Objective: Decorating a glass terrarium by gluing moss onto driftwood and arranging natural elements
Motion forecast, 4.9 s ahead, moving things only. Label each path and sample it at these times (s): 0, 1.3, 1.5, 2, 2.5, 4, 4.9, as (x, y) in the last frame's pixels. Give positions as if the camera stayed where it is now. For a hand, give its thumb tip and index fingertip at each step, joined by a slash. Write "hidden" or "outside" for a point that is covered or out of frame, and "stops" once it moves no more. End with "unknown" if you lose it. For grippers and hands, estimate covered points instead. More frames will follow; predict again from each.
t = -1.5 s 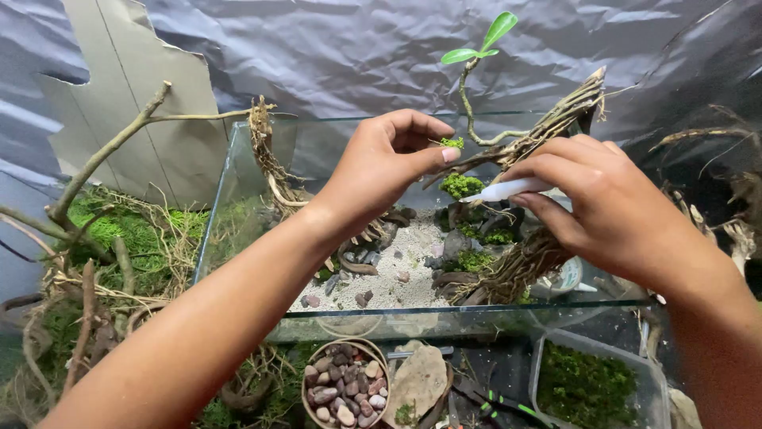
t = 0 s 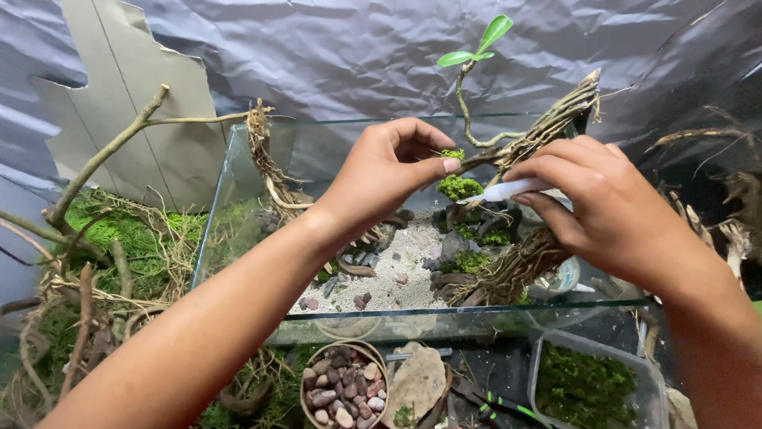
small white glue bottle: (510, 189) (569, 174) (568, 176) (581, 182) (519, 177) (504, 179) (502, 185)
bright green moss tuft: (452, 155) (470, 192) (469, 192) (464, 188) (465, 190) (455, 191) (455, 192)
left hand: (459, 165)/(453, 152) (477, 208)/(471, 204) (473, 205)/(469, 201) (468, 201)/(468, 178) (467, 203)/(466, 180) (456, 203)/(462, 176) (453, 204)/(458, 176)
right hand: (522, 203)/(515, 178) (568, 192)/(581, 164) (568, 193)/(579, 166) (565, 203)/(547, 171) (481, 215)/(495, 188) (484, 200)/(479, 187) (490, 202)/(477, 197)

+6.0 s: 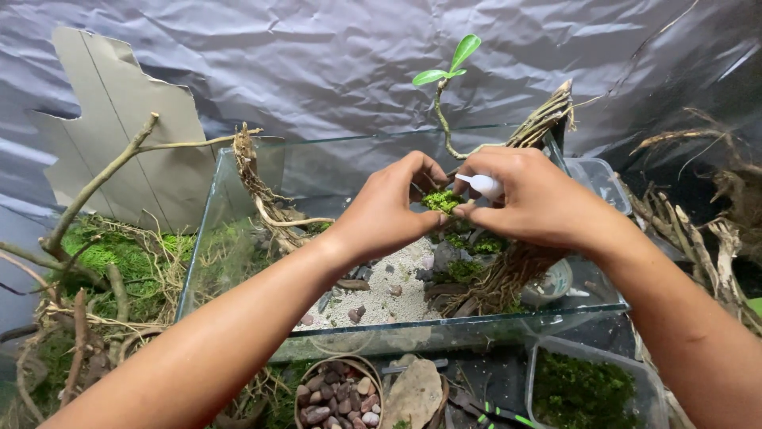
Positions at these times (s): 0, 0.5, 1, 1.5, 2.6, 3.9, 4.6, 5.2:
small white glue bottle: (483, 185) (495, 176) (487, 186) (492, 183) (498, 172) (510, 190) (508, 183) (506, 184)
left hand: (448, 215)/(441, 187) (434, 212)/(443, 179) (444, 214)/(447, 189) (446, 213)/(446, 185) (449, 215)/(450, 186) (444, 217)/(460, 194) stops
right hand: (462, 213)/(466, 196) (488, 195)/(462, 190) (489, 204)/(468, 203) (477, 203)/(474, 195) (479, 189)/(472, 178) (507, 206)/(490, 191) (501, 198)/(490, 187) (498, 200)/(487, 188)

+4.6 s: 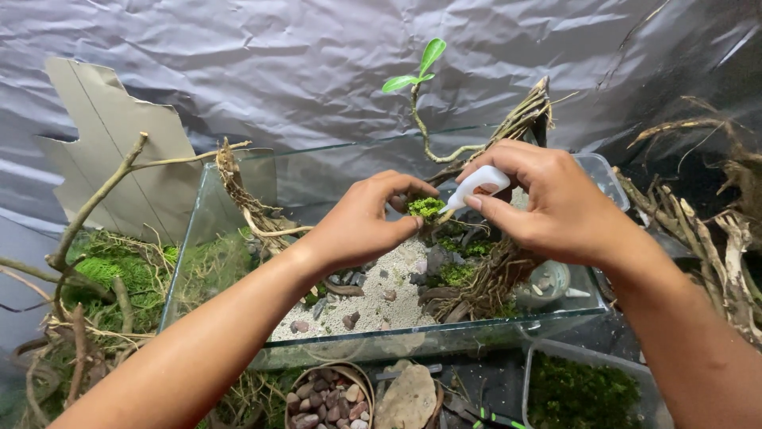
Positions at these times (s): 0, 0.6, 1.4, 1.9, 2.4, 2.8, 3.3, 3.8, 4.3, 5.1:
small white glue bottle: (479, 185) (475, 186) (477, 190) (490, 193) (476, 180) (470, 182) (468, 199) (472, 193) (478, 182) (719, 238)
left hand: (417, 221)/(437, 198) (419, 220)/(437, 198) (418, 221)/(438, 198) (419, 222)/(436, 199) (417, 221)/(437, 198) (420, 220)/(434, 194) (421, 220)/(428, 196) (421, 218)/(427, 193) (382, 188)/(399, 181) (419, 244)/(452, 211)
right hand: (471, 200)/(461, 189) (467, 203)/(458, 191) (466, 207)/(458, 194) (483, 208)/(483, 196) (477, 199)/(459, 195) (457, 200)/(449, 203) (459, 219)/(451, 220) (470, 219)/(458, 218) (475, 213)/(457, 218) (664, 225)/(657, 207)

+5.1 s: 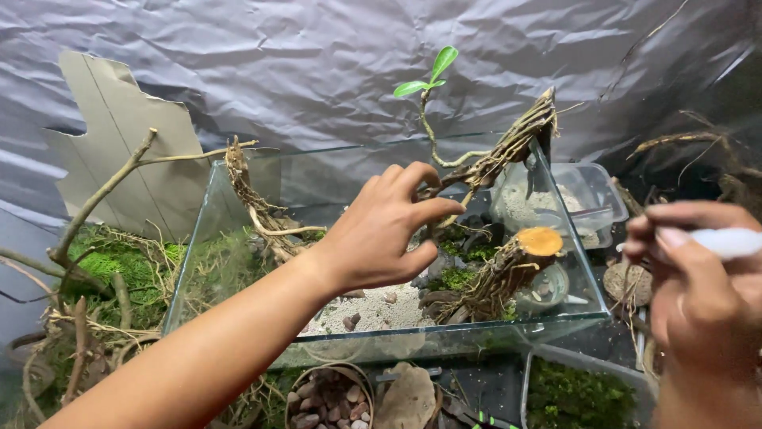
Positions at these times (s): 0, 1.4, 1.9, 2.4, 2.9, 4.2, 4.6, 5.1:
small white glue bottle: (722, 243) (606, 318) (587, 317) stops
left hand: (429, 244)/(461, 212) (404, 158)/(371, 160) (294, 328)/(275, 331) outside outside outside outside outside
right hand: (667, 231)/(661, 214) (599, 331)/(608, 302) (577, 329)/(582, 316) (597, 340)/(598, 298) (652, 409)/(647, 380) (610, 406)/(593, 385) outside (572, 404)/(561, 387)

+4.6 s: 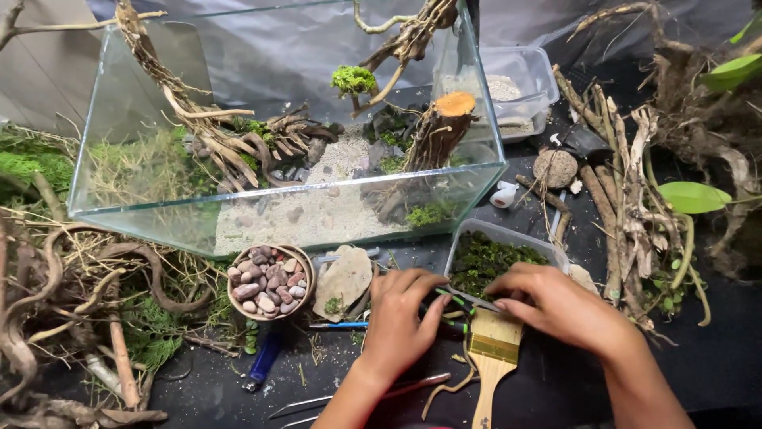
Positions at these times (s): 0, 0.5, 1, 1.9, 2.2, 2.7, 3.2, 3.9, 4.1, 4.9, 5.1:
left hand: (448, 298)/(447, 282) (454, 294)/(454, 279) (447, 289)/(446, 277) (448, 284)/(452, 270) (453, 285)/(452, 275) (455, 287)/(448, 280) (456, 287)/(446, 283) (481, 277)/(475, 252) (485, 270)/(484, 247) (483, 265)/(486, 264) (485, 263)/(486, 263)
right hand: (495, 303)/(484, 296) (480, 262)/(473, 251) (484, 270)/(479, 255) (521, 253)/(513, 234) (493, 266)/(487, 247) (486, 270)/(484, 259) (480, 271)/(482, 262) (500, 259)/(490, 240) (506, 265)/(494, 247) (498, 276)/(491, 248) (505, 268)/(496, 253)

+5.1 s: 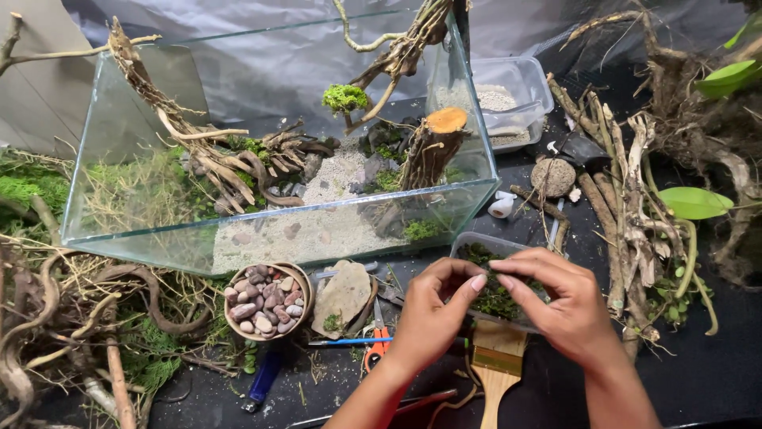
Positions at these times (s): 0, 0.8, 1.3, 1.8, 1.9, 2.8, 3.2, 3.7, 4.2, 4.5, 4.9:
small dark green moss piece: (491, 275) (492, 266) (500, 263) (507, 264) (504, 272) (307, 283) (253, 296) (236, 266) (287, 2) (366, 22) (361, 27)
long curved metal tweezers: (375, 411) (375, 411) (375, 411) (375, 411) (375, 411) (375, 411) (375, 411) (422, 368) (463, 329) (614, 81) (492, 44)
left hand: (482, 278)/(483, 277) (490, 276)/(494, 268) (487, 270)/(492, 266) (500, 278)/(501, 250) (496, 279)/(504, 265) (297, 294)/(293, 271) (244, 311)/(246, 282) (215, 280)/(218, 253) (272, 9)/outside (357, 21)/(338, 9) (350, 34)/(335, 22)
right hand: (502, 283)/(492, 267) (497, 275)/(498, 266) (514, 272)/(519, 257) (514, 277)/(526, 260) (508, 286)/(518, 269) (474, 292)/(482, 296) (366, 418)/(366, 386) (362, 392)/(381, 397) (511, 296)/(544, 317) (659, 135)/(661, 90) (528, 64)/(521, 22)

